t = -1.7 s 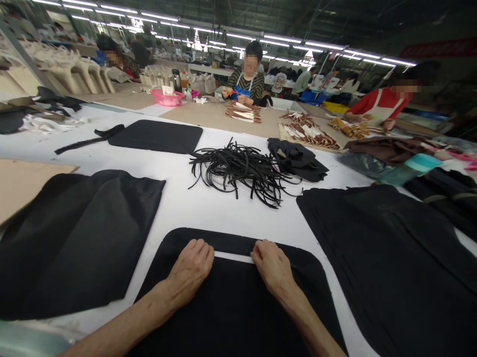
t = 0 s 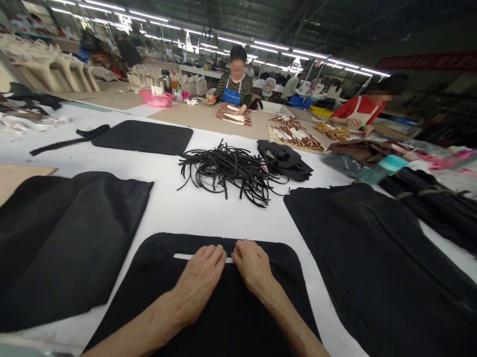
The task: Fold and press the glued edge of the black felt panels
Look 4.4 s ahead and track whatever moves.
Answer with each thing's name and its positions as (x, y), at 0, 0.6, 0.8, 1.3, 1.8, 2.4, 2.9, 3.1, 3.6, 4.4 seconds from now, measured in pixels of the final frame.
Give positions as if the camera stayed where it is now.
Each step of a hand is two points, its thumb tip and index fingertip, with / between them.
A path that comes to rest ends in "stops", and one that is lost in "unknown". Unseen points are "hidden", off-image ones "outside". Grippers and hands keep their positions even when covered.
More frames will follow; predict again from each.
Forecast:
black felt panel with slit: (215, 299) (212, 297) (212, 297) (210, 294) (210, 294) (210, 295) (218, 297) (215, 294) (221, 288) (223, 290)
left hand: (208, 264)/(222, 252) (216, 272)/(230, 257) (216, 273)/(231, 257) (231, 268)/(251, 256) (232, 267)/(256, 255) (233, 268)/(255, 254) (248, 278)/(259, 253) (234, 300)/(239, 265) (188, 279)/(198, 259) (184, 282)/(198, 263)
right hand: (239, 251)/(238, 256) (259, 256)/(259, 262) (260, 256)/(260, 261) (261, 256)/(265, 256) (271, 255)/(271, 256) (272, 254)/(272, 257) (284, 255)/(281, 260) (281, 254)/(278, 259) (199, 244)/(198, 249) (194, 245)/(200, 245)

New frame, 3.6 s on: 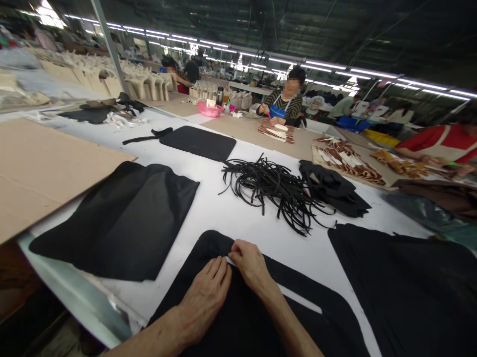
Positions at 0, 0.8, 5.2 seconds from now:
black felt panel with lining: (127, 220) (127, 220) (154, 204)
left hand: (221, 285)/(231, 269) (217, 286)/(232, 272) (156, 225)/(160, 220)

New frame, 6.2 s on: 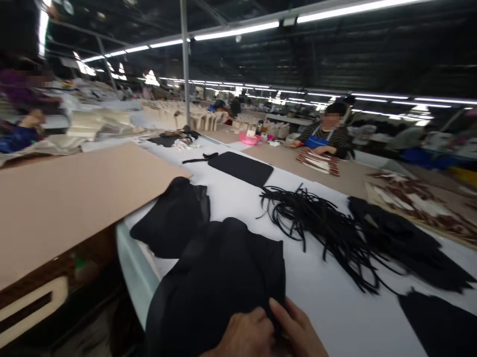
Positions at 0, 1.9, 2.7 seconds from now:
black felt panel with lining: (220, 293) (325, 347) outside
left hand: (268, 339)/(271, 340) (226, 237)/(227, 229) (302, 312)/(292, 309)
right hand: (274, 318)/(269, 298) outside outside

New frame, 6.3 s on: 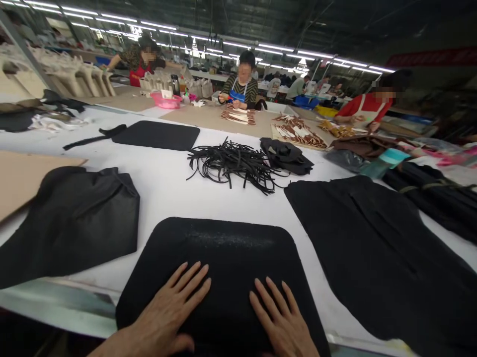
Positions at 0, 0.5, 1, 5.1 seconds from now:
black felt panel with lining: (220, 288) (226, 279) (231, 272) (221, 257)
left hand: (184, 352)/(213, 284) (148, 322)/(170, 271) (183, 252)/(186, 248) (179, 225)/(181, 220)

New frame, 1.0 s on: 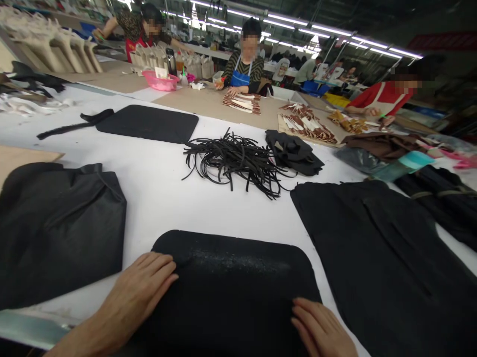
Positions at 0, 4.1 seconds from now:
black felt panel with lining: (231, 299) (220, 279)
left hand: (176, 277)/(179, 269) (172, 242)/(175, 232)
right hand: (297, 324)/(291, 310) (287, 243)/(288, 245)

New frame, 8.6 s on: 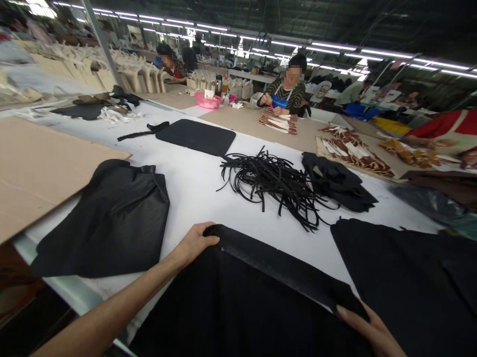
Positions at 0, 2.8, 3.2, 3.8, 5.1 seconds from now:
black felt panel with lining: (250, 312) (253, 277) (259, 322) (246, 320) (249, 313)
left hand: (219, 239)/(223, 233) (241, 272)/(263, 263) (236, 273)/(232, 283) unknown

